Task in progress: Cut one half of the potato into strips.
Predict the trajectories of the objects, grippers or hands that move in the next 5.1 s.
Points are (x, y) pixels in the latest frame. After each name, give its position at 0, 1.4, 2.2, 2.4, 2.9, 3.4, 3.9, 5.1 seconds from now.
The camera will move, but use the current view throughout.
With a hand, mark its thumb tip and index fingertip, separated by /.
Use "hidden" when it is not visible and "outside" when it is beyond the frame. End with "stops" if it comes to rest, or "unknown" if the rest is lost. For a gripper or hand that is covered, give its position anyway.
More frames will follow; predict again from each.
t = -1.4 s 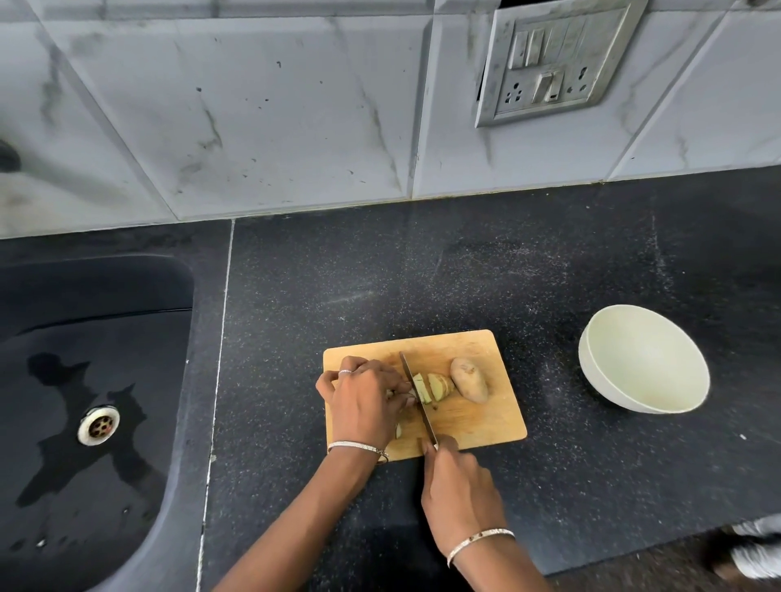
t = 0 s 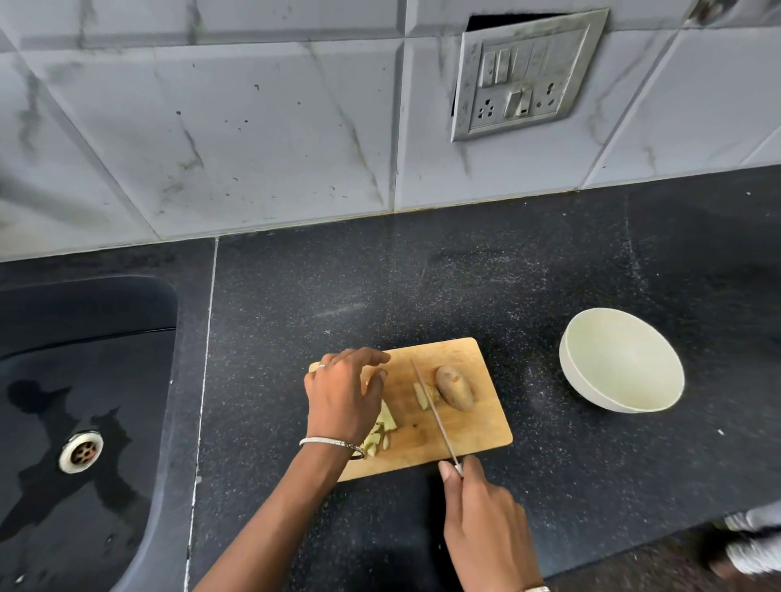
kitchen knife: (436, 415) (442, 428) (434, 425) (432, 427) (426, 425) (421, 417) (434, 438) (414, 425)
pale potato pieces: (383, 425) (414, 396) (412, 397) (411, 397) stops
left hand: (381, 368)/(388, 355) (421, 406)/(406, 380) (411, 403)/(402, 383) (413, 402)/(405, 376) (414, 400)/(403, 378) (414, 398)/(404, 381) (413, 399)/(401, 380) (402, 400)/(395, 394)
right hand: (444, 461)/(452, 478) (456, 468)/(466, 494) (447, 466)/(457, 492) (444, 466)/(454, 491) (438, 464)/(445, 488) (428, 451)/(432, 463) (445, 475)/(457, 496) (424, 460)/(436, 462)

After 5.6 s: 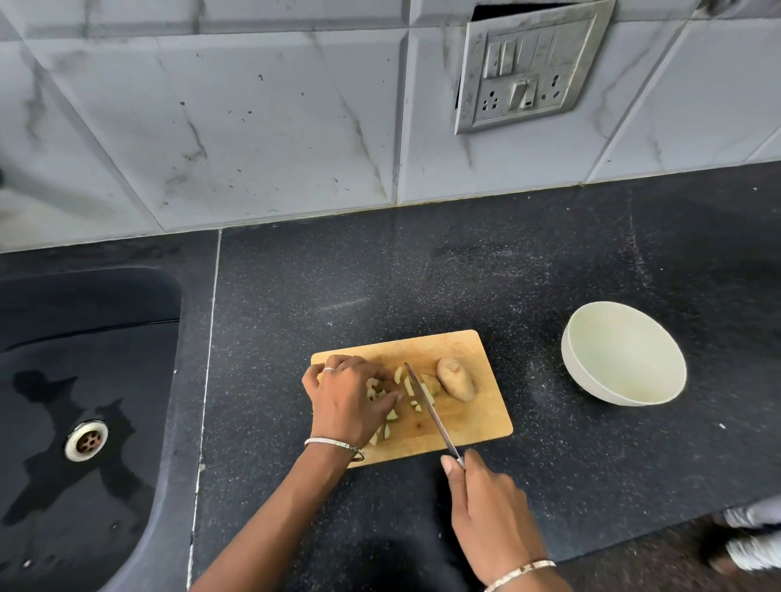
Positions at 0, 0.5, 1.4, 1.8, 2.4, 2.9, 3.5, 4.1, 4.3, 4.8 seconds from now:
kitchen knife: (433, 414) (414, 429) (474, 418) (470, 407) (458, 420) (442, 423) (434, 409) (440, 406) (432, 408) (429, 407)
pale potato pieces: (397, 397) (394, 406) (377, 422) (432, 384) (427, 384) (413, 387) stops
left hand: (403, 387)/(391, 376) (384, 399)/(411, 379) (402, 386)/(385, 386) (447, 390)/(436, 365) (433, 387)/(424, 372) (419, 402)/(406, 382) (420, 384)/(411, 374) (422, 389)/(407, 378) stops
right hand: (448, 456)/(456, 477) (421, 459)/(434, 479) (497, 459)/(527, 485) (489, 455)/(504, 483) (475, 453)/(494, 483) (447, 506)/(469, 502) (461, 454)/(453, 475) (463, 454)/(464, 476) (457, 452)/(459, 478) (441, 443)/(442, 459)

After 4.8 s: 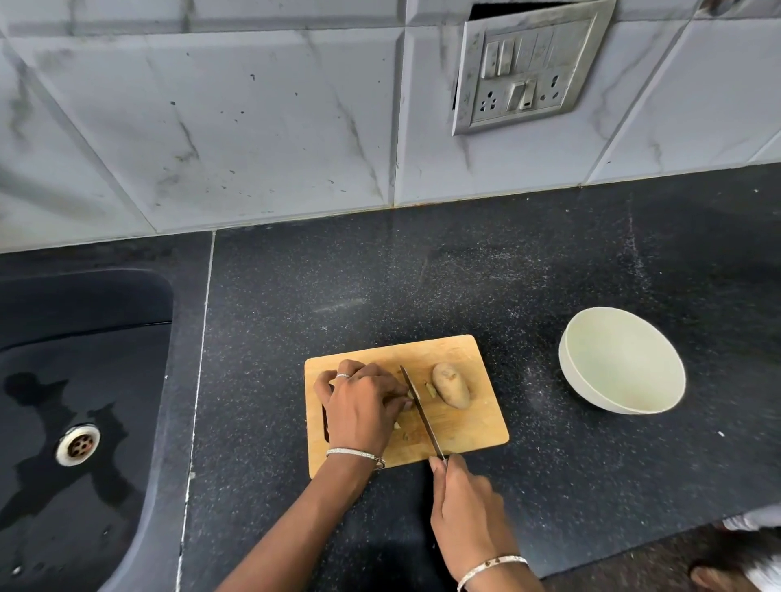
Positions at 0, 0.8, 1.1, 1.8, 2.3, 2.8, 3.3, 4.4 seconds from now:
kitchen knife: (423, 415) (438, 412) (413, 426) (419, 433) (470, 431) (454, 427) (453, 424) (449, 420)
pale potato pieces: (406, 393) (389, 409) (389, 412) (392, 417) (339, 420) stops
left hand: (413, 394)/(406, 388) (386, 382)/(387, 384) (373, 396)/(403, 376) (377, 384)/(401, 362) (439, 387)/(429, 375) (429, 389)/(417, 377) (427, 384)/(425, 377) (417, 385)/(417, 391)
right hand: (435, 453)/(437, 469) (451, 451)/(453, 460) (432, 465)/(441, 488) (437, 466)/(446, 483) (497, 488)/(498, 499) (475, 467)/(482, 495) (469, 465)/(478, 493) (464, 450)/(468, 490)

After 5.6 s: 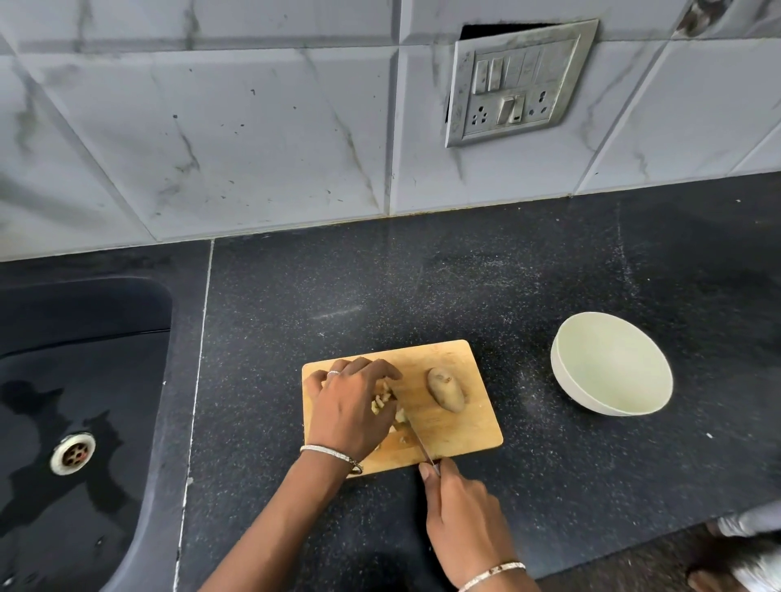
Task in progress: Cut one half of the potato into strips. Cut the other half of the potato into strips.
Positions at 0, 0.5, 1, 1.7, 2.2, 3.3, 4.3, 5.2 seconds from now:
kitchen knife: (414, 430) (414, 425) (406, 427) (422, 419) (407, 403) (464, 410) (439, 390) (430, 381)
unpeeled potato half: (445, 389) (445, 389) (445, 389) (445, 389) (445, 389) (439, 390) (418, 391) (418, 388)
pale potato pieces: (388, 408) (370, 422) (363, 423) stops
left hand: (396, 396)/(396, 373) (373, 383)/(376, 370) (354, 373)/(364, 368) (367, 374)/(368, 378) (405, 395)/(402, 400) (450, 407)/(438, 367) (421, 403)/(424, 373) (419, 402)/(422, 370)
right hand: (425, 462)/(429, 474) (437, 461)/(445, 497) (424, 462)/(433, 495) (440, 461)/(439, 491) (424, 447)/(421, 488) (478, 449)/(475, 488) (458, 423)/(458, 456) (448, 412)/(442, 430)

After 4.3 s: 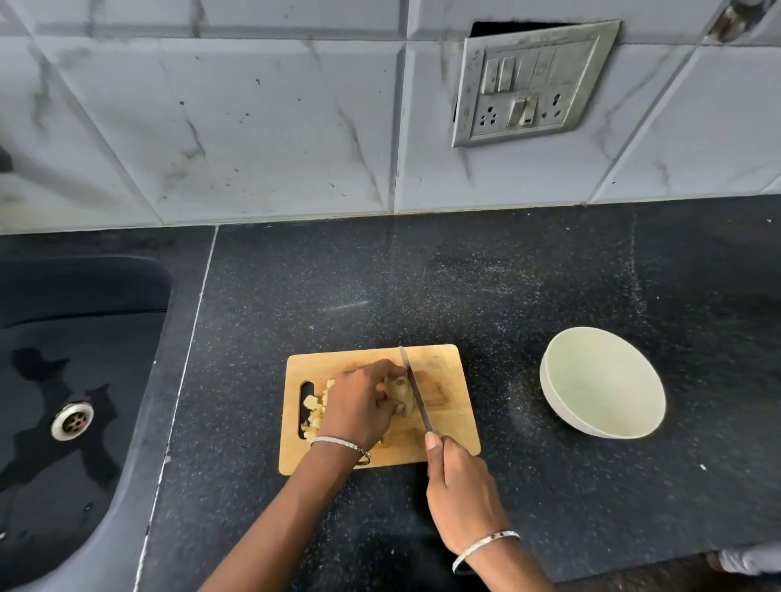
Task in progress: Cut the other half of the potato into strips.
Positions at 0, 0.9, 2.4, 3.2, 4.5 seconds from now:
kitchen knife: (416, 393) (409, 383) (419, 421) (428, 458) (421, 405)
left hand: (400, 405)/(405, 374) (398, 404)/(404, 371) (395, 395)/(419, 381) (397, 395)/(420, 382) (409, 413)/(403, 372)
right hand: (431, 429)/(429, 462) (423, 416)/(417, 434) (422, 443)/(431, 454) (435, 501)/(447, 520) (436, 443)/(430, 477)

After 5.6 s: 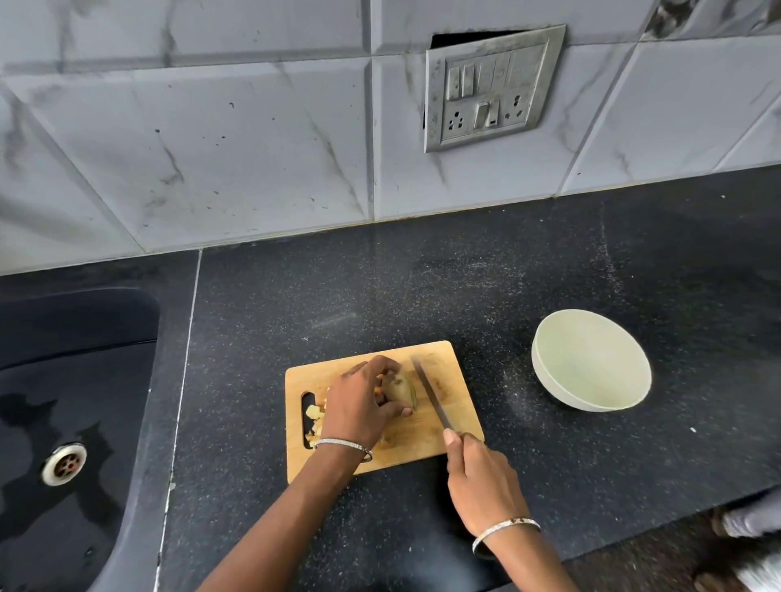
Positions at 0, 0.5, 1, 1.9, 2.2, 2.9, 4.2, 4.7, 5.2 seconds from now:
kitchen knife: (432, 395) (417, 390) (407, 379) (416, 410) (414, 409) (445, 434) (396, 374) (398, 384) (413, 417)
left hand: (412, 411)/(399, 370) (412, 408)/(400, 373) (402, 407)/(398, 378) (404, 408)/(397, 378) (403, 411)/(397, 379) (407, 410)/(396, 380) (393, 405)/(393, 380) stops
right hand: (450, 426)/(448, 459) (437, 426)/(438, 460) (418, 412)/(424, 429) (421, 434)/(425, 449) (418, 430)/(425, 443) (464, 481)/(473, 507) (406, 404)/(417, 416) (408, 412)/(420, 427) (417, 439)/(428, 448)

